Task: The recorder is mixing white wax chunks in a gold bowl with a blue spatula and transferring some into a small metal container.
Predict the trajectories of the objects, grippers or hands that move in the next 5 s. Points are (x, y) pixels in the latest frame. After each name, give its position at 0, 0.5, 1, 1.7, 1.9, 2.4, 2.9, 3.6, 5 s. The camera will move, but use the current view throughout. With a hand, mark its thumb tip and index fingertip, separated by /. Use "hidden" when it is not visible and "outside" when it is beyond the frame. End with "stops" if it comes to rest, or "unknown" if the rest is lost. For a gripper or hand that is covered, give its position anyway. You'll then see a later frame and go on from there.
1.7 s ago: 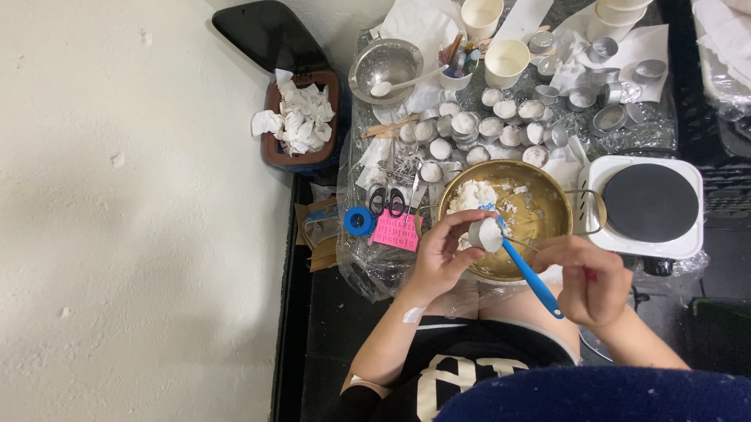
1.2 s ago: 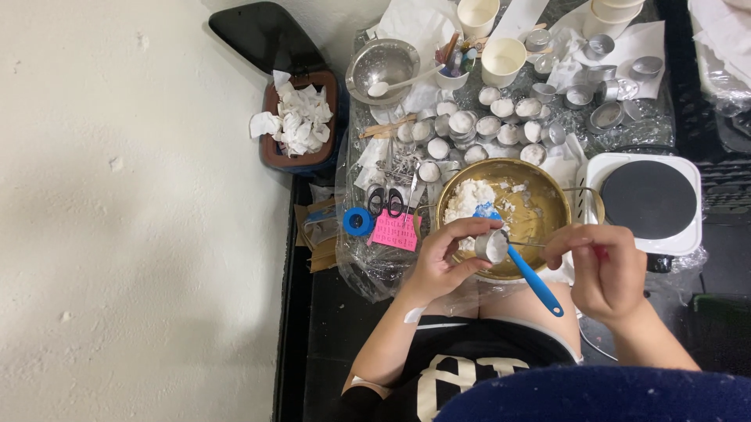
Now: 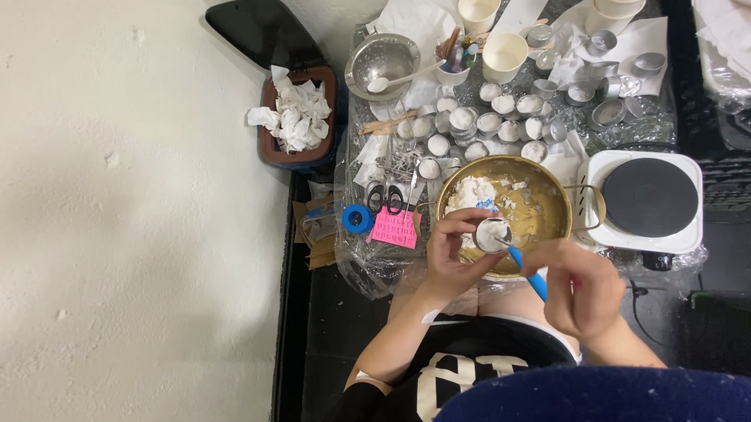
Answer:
thin metal pick with red handle: (520, 251) (525, 256) (536, 258) (529, 259) (531, 253) (535, 254) (524, 261) (534, 264) (538, 260)
left hand: (505, 255)/(474, 229) (504, 256)/(469, 229) (502, 253)/(467, 230) (501, 250)/(464, 232) (500, 253)/(464, 233) (501, 259)/(467, 231) (503, 269)/(472, 227) stops
right hand: (560, 254)/(554, 248) (552, 265)/(556, 271) (589, 266)/(590, 270) (562, 276)/(555, 284) (574, 278)/(581, 279) (597, 267)/(599, 266) (568, 269)/(569, 272) (573, 279)/(566, 284) (585, 276)/(585, 281)

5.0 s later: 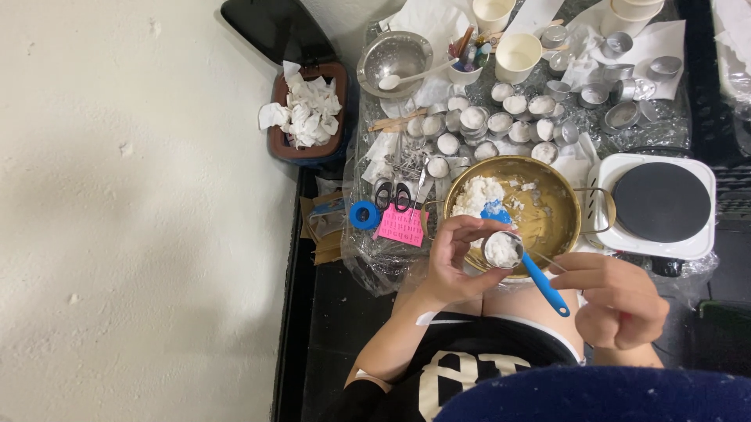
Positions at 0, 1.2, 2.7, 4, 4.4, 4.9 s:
blue spatula: (530, 266) (530, 266) (530, 266) (530, 266) (530, 266) (523, 235)
small metal tealight cup: (503, 250) (498, 220) (503, 215) (454, 148) stops
small metal tealight cup: (567, 132) (567, 132) (567, 132) (567, 132) (567, 132) (571, 114)
thin metal pick with red handle: (549, 261) hidden hidden (564, 251) (522, 250) (469, 247)
left hand: (508, 272)/(481, 223) (501, 240)/(491, 200) (508, 236)/(492, 202) (458, 157)/(457, 121) (543, 152)/(543, 125) (571, 135)/(571, 101)
right hand: (596, 279)/(597, 284) (547, 251)/(527, 213) (557, 240)/(531, 212) (549, 247)/(544, 230) (548, 241)/(538, 221) (527, 247)/(534, 228)

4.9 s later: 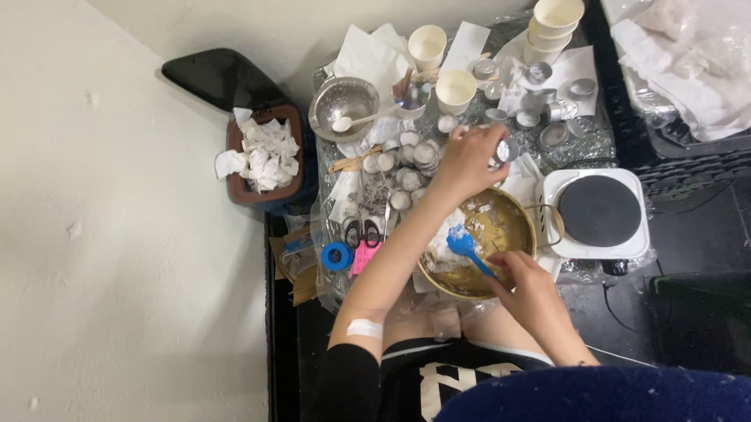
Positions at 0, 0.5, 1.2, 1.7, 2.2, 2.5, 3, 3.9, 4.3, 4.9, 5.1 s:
blue spatula: (482, 267) (466, 274) (474, 280) (505, 259) (491, 248) (484, 264) (471, 267) (530, 264) (517, 269) (535, 261) (521, 268)
small metal tealight cup: (505, 150) (410, 283) (354, 258) (366, 260) (365, 240) (396, 242) (393, 245) (461, 243) (464, 240) (461, 238) (456, 237)
thin metal pick with red handle: (433, 293) (382, 300) hidden hidden hidden hidden hidden (391, 261) stops
left hand: (508, 167)/(502, 138) (419, 300)/(406, 270) (364, 270)/(354, 249) (380, 270)/(360, 248) (381, 249)/(358, 233) (407, 253)/(391, 231) (403, 256)/(388, 233) (470, 263)/(449, 234) (474, 252)/(454, 232) (450, 246)/(454, 229) (449, 246)/(450, 226)
right hand: (489, 279)/(491, 259) (477, 280)/(478, 274) (481, 290)/(486, 276) (512, 267)/(511, 253) (495, 254)/(487, 241) (487, 270)/(482, 256) (473, 271)/(466, 260) (539, 276)/(540, 266) (531, 284)/(528, 271) (554, 277)/(553, 268) (537, 280)/(531, 271)

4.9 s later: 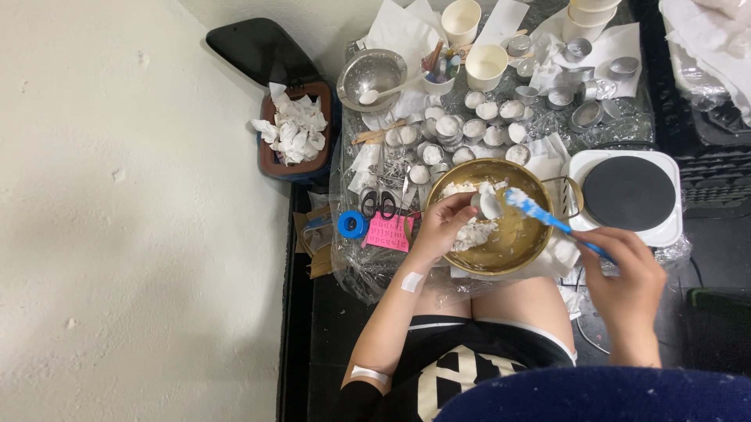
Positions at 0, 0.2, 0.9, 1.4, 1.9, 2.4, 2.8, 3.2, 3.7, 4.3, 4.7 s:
blue spatula: (563, 227) (547, 233) (560, 236) (568, 232) (557, 231) (558, 236) (534, 231) stops
small metal tealight cup: (486, 205) (481, 203) (465, 203) (476, 207) (478, 208) (472, 199) (474, 219) (477, 228) (389, 231) (380, 221) (459, 206)
thin metal pick with red handle: (414, 215) (414, 215) (414, 215) (414, 215) (414, 215) (414, 215) (414, 215) (414, 215) (404, 206) (393, 196) (510, 229)
left hand: (474, 211)/(479, 196) (474, 211)/(476, 193) (471, 223)/(464, 180) (470, 218)/(465, 181) (465, 205)/(478, 197) (461, 202)/(468, 188) (474, 235)/(465, 206) (483, 245)/(460, 209) (401, 246)/(378, 226) (365, 230)/(368, 210) (443, 214)/(450, 188)
right hand: (582, 245)/(582, 235) (564, 246)/(558, 236) (574, 252)/(575, 237) (578, 247)/(581, 236) (572, 245)/(574, 230) (572, 254)/(570, 236) (526, 229)/(530, 217) (514, 230)/(511, 199) (428, 204)/(433, 198) (396, 189)/(392, 181) (520, 237)/(519, 221)

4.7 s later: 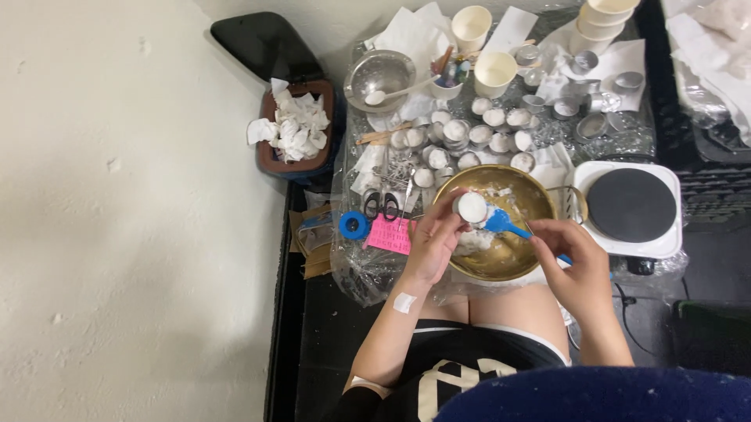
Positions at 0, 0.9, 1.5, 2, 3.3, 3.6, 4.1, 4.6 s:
small metal tealight cup: (471, 207) (504, 227) (509, 234) (513, 242) (507, 237) (507, 236) (502, 236) (506, 232)
thin metal pick with red handle: (522, 231) (536, 228) (537, 230) (537, 237) (527, 244) (528, 242) (537, 236) (533, 247)
left hand: (454, 214)/(462, 189) (494, 239)/(499, 208) (497, 242)/(505, 214) (498, 242)/(514, 225) (495, 242)/(506, 217) (496, 243)/(508, 217) (491, 239)/(504, 220) (497, 239)/(505, 215)
right hand: (531, 240)/(531, 224) (550, 242)/(549, 230) (554, 241)/(551, 229) (547, 246)/(545, 235) (534, 257)/(532, 241) (537, 255)/(535, 240) (561, 248)/(551, 233) (549, 257)/(544, 245)

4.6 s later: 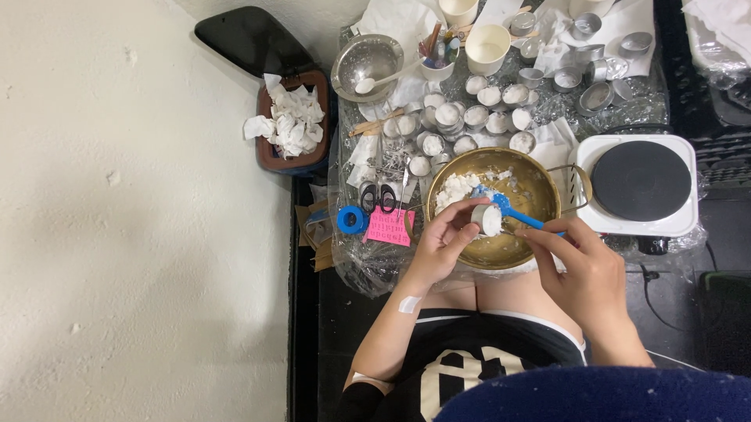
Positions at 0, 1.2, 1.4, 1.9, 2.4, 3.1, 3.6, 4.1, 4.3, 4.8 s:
thin metal pick with red handle: (514, 233) (515, 232) (518, 229) (522, 237) (507, 213) (510, 219) (502, 224) (496, 229) (500, 226) (496, 219)
left hand: (478, 228)/(486, 202) (487, 238)/(483, 213) (484, 242)/(479, 209) (478, 238)/(477, 206) (478, 243)/(465, 209) (478, 243)/(464, 210) (482, 240)/(457, 215) stops
right hand: (532, 243)/(525, 230) (533, 242)/(526, 230) (534, 238)/(527, 225) (544, 243)/(537, 232) (526, 230)/(523, 217) (528, 233)/(525, 223) (512, 240)/(509, 227) (508, 246)/(501, 232) (518, 243)/(510, 230) (521, 235)/(517, 225)

